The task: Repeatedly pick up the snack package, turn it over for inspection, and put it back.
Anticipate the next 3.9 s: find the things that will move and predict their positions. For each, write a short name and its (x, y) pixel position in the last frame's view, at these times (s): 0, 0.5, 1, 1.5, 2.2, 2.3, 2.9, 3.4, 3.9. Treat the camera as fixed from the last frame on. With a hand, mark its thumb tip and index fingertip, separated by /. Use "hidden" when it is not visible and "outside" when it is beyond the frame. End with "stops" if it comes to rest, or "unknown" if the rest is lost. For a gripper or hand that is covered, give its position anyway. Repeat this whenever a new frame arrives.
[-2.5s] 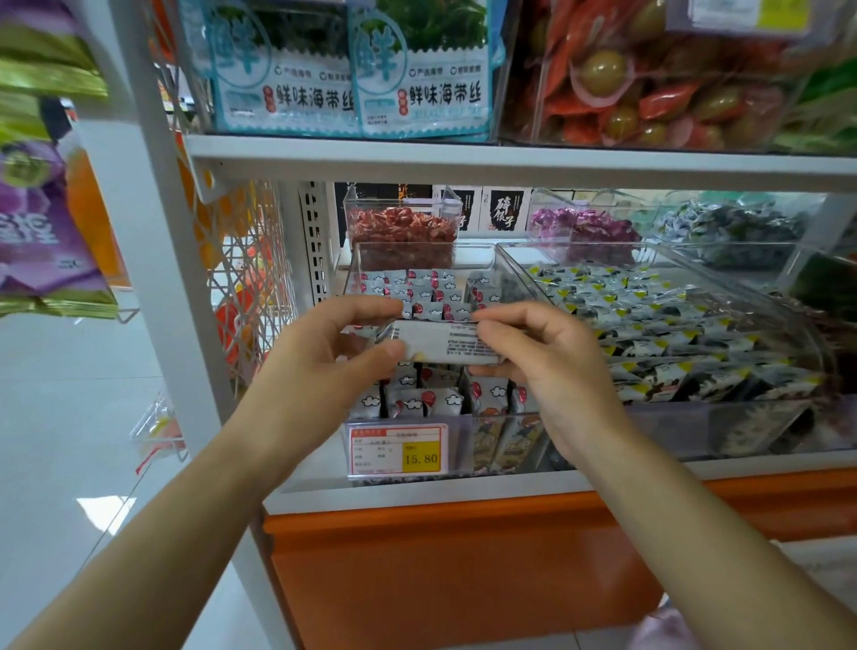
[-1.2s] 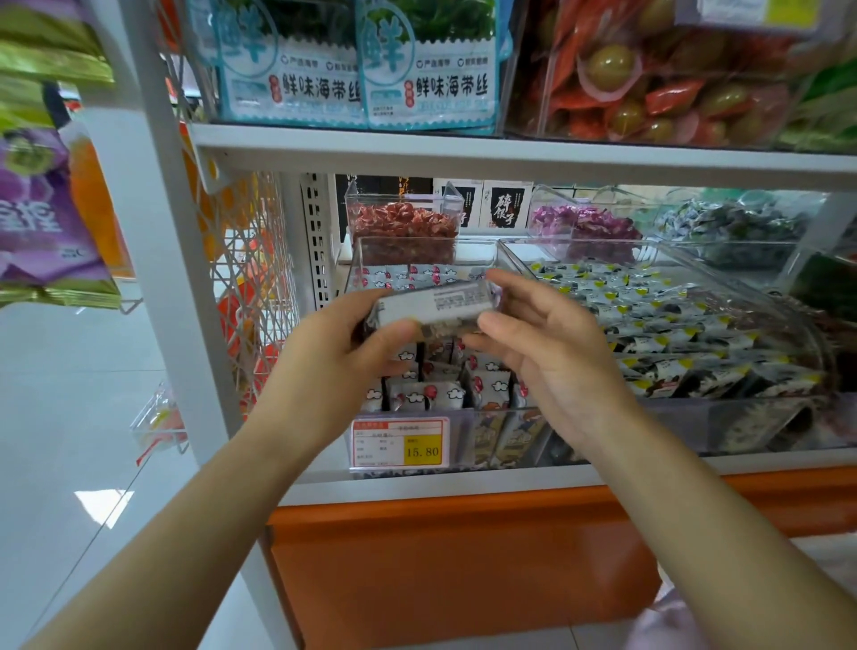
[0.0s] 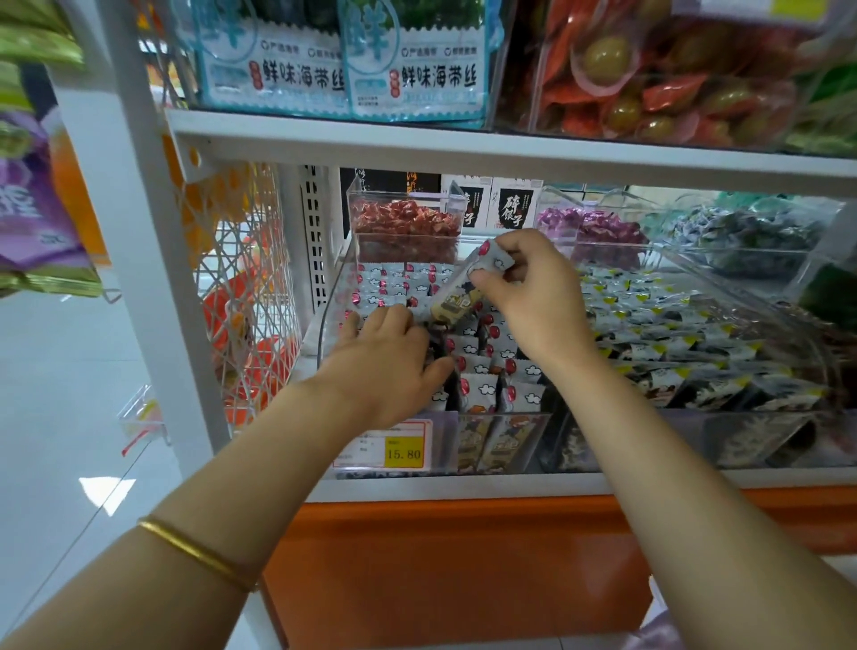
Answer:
small cartoon-printed snack packet: hidden hidden hidden hidden (468, 275) (472, 292) (452, 298) (456, 290) (460, 287)
left hand: (450, 354)/(421, 349) (415, 338)/(400, 302) (396, 337)/(389, 307) (391, 336)/(389, 296) (400, 298)/(392, 248) (416, 298)/(409, 270) (386, 275)/(388, 307) (391, 294)/(379, 297) (399, 274)/(399, 299)
right hand: (471, 266)/(483, 248) (415, 322)/(407, 322) (438, 307)/(409, 319) (418, 310)/(412, 307) (528, 232)/(521, 224) (531, 253)/(525, 247) (522, 294)/(512, 289) (540, 280)/(519, 263) (512, 293)/(513, 270)

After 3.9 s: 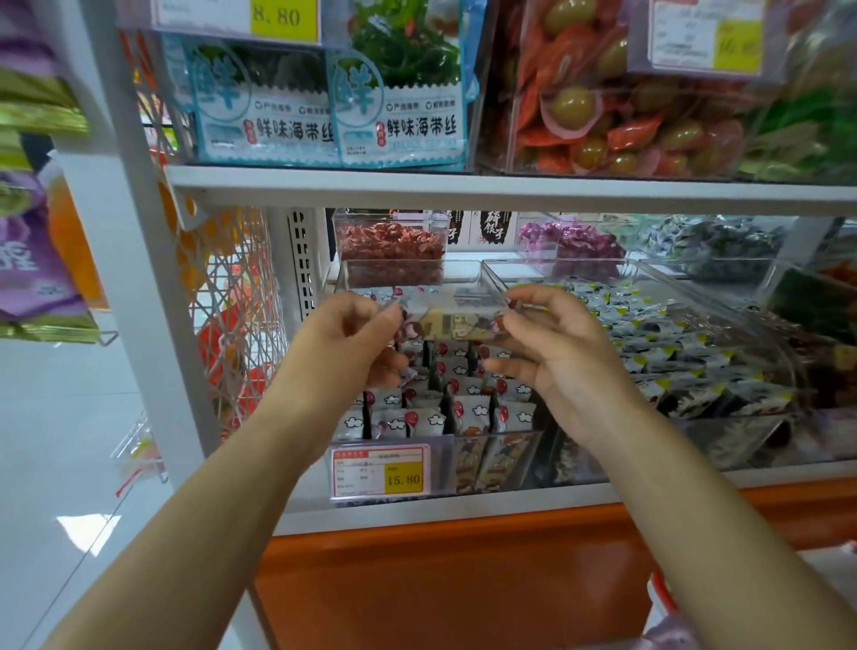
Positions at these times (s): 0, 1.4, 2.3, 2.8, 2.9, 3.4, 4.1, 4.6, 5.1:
small cartoon-printed snack packet: (450, 315) (453, 297) (464, 306) hidden hidden hidden hidden hidden hidden
small cartoon-printed snack packet: hidden hidden hidden hidden hidden hidden (411, 315) (433, 293) (455, 326)
left hand: (391, 306)/(392, 329) (372, 283)/(383, 287) (432, 362)/(420, 379) (405, 363)/(403, 373) (395, 362)/(387, 372) (412, 361)/(400, 339) (426, 352)/(408, 360) (428, 349)/(412, 327) (397, 327)/(397, 338)
right hand: (499, 318)/(499, 296) (479, 305)/(482, 280) (461, 288)/(476, 267) (402, 339)/(397, 341) (416, 337)/(397, 340) (413, 312)/(410, 315) (412, 300)/(407, 301) (459, 265)/(458, 266) (509, 291)/(510, 289)

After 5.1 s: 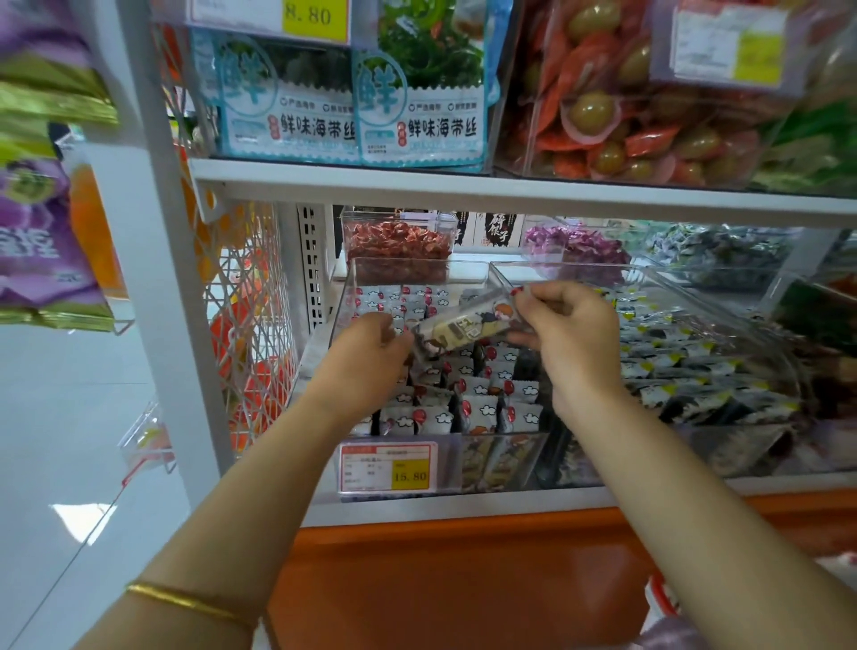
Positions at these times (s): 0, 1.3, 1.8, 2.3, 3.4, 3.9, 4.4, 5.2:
small cartoon-printed snack packet: (465, 326) (462, 332) (472, 355) (462, 352) (527, 290) (521, 303) (432, 303) hidden
left hand: (408, 325)/(408, 336) (414, 311)/(414, 322) (439, 352)/(443, 327) (435, 334)/(432, 335) (401, 295)/(388, 268) (444, 339)/(422, 340) (439, 355)/(435, 333) (431, 357)/(406, 321)
right hand: (520, 293)/(521, 291) (514, 317)/(516, 319) (507, 321)/(500, 335) (486, 332)/(491, 333) (545, 282)/(556, 278) (530, 287)/(544, 288) (420, 300)/(428, 283) (410, 310)/(410, 311)

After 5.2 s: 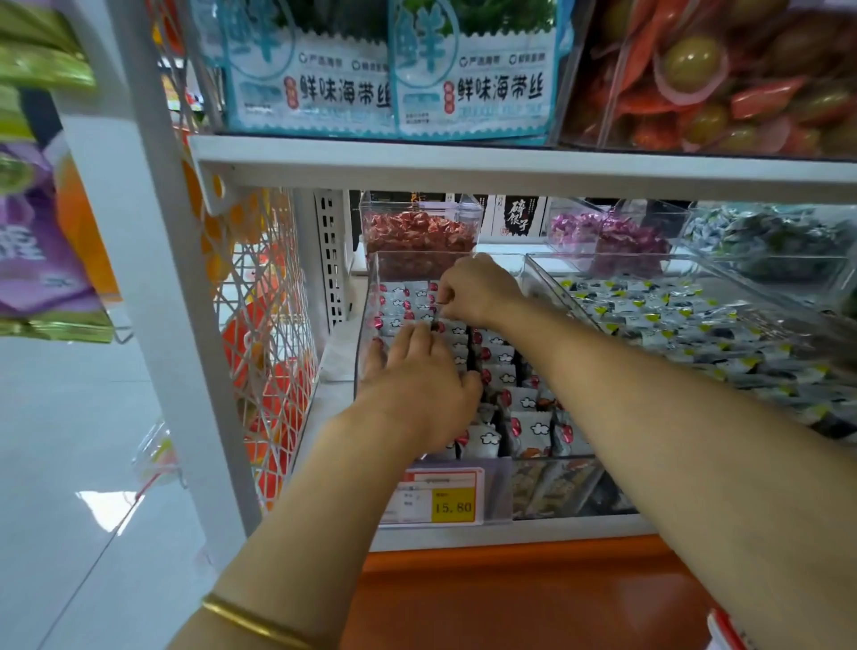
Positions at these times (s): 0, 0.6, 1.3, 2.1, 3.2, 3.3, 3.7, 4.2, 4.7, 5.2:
small cartoon-printed snack packet: hidden (512, 300) (519, 336) (528, 343) (522, 384) (522, 384) (533, 375) (519, 347) (567, 309) (473, 282)
left hand: (470, 364)/(438, 322) (440, 327)/(436, 327) (447, 323)/(443, 338) (478, 327)/(489, 335) (487, 338)/(474, 369) (485, 334)/(474, 366) (498, 365)/(509, 334) (457, 321)/(467, 333) (480, 320)/(450, 329) (473, 340)/(456, 347)
right hand: (440, 308)/(440, 309) (556, 266)/(563, 279) (602, 334)/(583, 338) (599, 332)/(597, 317) (559, 343)/(551, 357) (558, 342)/(550, 363) (573, 342)/(565, 367) (545, 345)/(540, 312) (572, 297)/(593, 271) (469, 271)/(481, 250)

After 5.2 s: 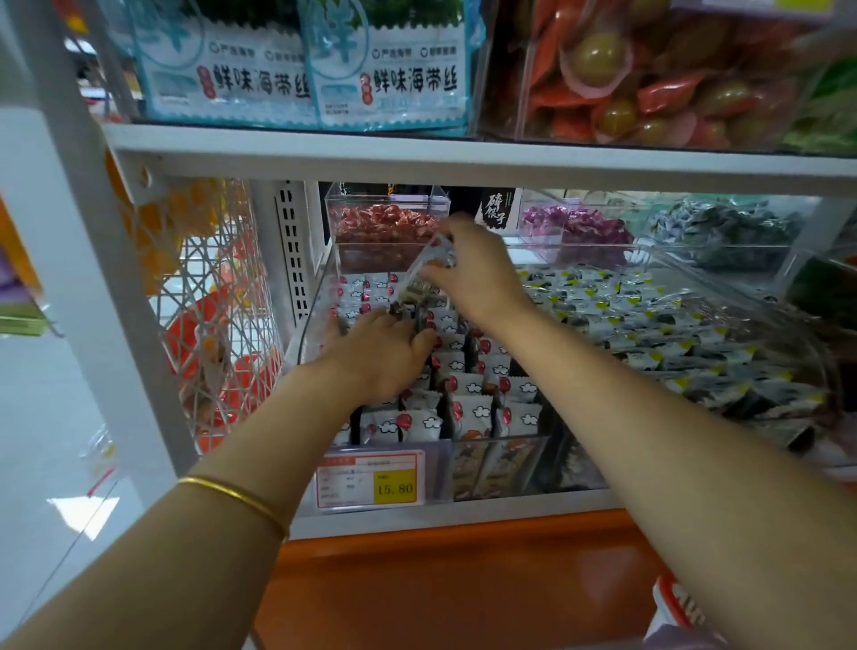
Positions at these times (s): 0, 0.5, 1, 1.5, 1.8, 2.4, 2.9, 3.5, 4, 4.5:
small cartoon-printed snack packet: hidden hidden hidden (400, 283) (421, 267) (461, 318) (458, 311) (465, 329) (480, 348) (465, 368)
left hand: (425, 329)/(413, 337) (419, 340)/(403, 312) (419, 333)/(401, 308) (410, 334)/(394, 331) (384, 302)/(389, 274) (390, 307)/(401, 325) (377, 301)/(385, 303) (409, 299)/(421, 305) (435, 345)/(447, 321) (428, 323)/(408, 363)
right hand: (420, 261)/(432, 241) (399, 280)/(394, 296) (397, 277)/(400, 273) (405, 263)/(405, 269) (455, 233)/(458, 244) (529, 303)/(526, 304) (528, 309)/(532, 310) (520, 304)/(525, 315) (512, 307)/(505, 326) (490, 323)/(483, 338)

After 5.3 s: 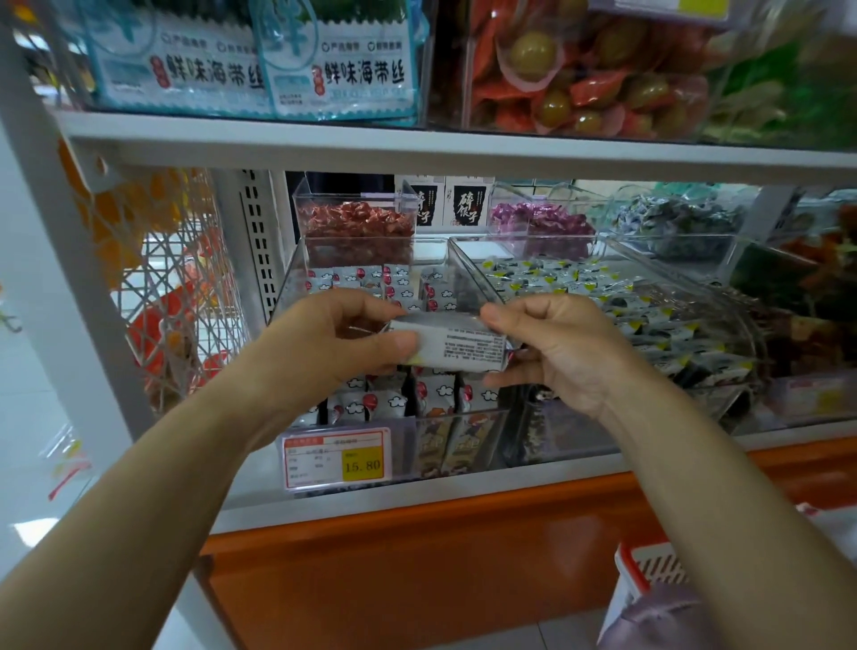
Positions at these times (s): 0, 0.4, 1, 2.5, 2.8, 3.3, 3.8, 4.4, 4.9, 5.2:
small cartoon-printed snack packet: (447, 342) (429, 363) (420, 304) hidden hidden hidden hidden hidden hidden hidden
small cartoon-printed snack packet: hidden hidden hidden hidden (375, 250) (417, 317) (419, 310) (418, 310) (412, 308) (410, 320)
left hand: (411, 336)/(414, 321) (398, 340)/(396, 362) (396, 316)/(400, 295) (392, 324)/(380, 295) (385, 314)/(369, 285) (372, 311)/(368, 298) (345, 292)/(355, 313) (341, 295)/(337, 325) (345, 286)/(350, 317) (355, 286)/(359, 308)
right hand: (482, 318)/(482, 335) (462, 322)/(466, 336) (457, 296)/(447, 282) (368, 265)/(366, 260) (385, 209)/(383, 213) (475, 293)/(471, 291) (489, 296)/(499, 320) (498, 293)/(490, 308) (483, 303)/(470, 319) (475, 299)/(472, 318)

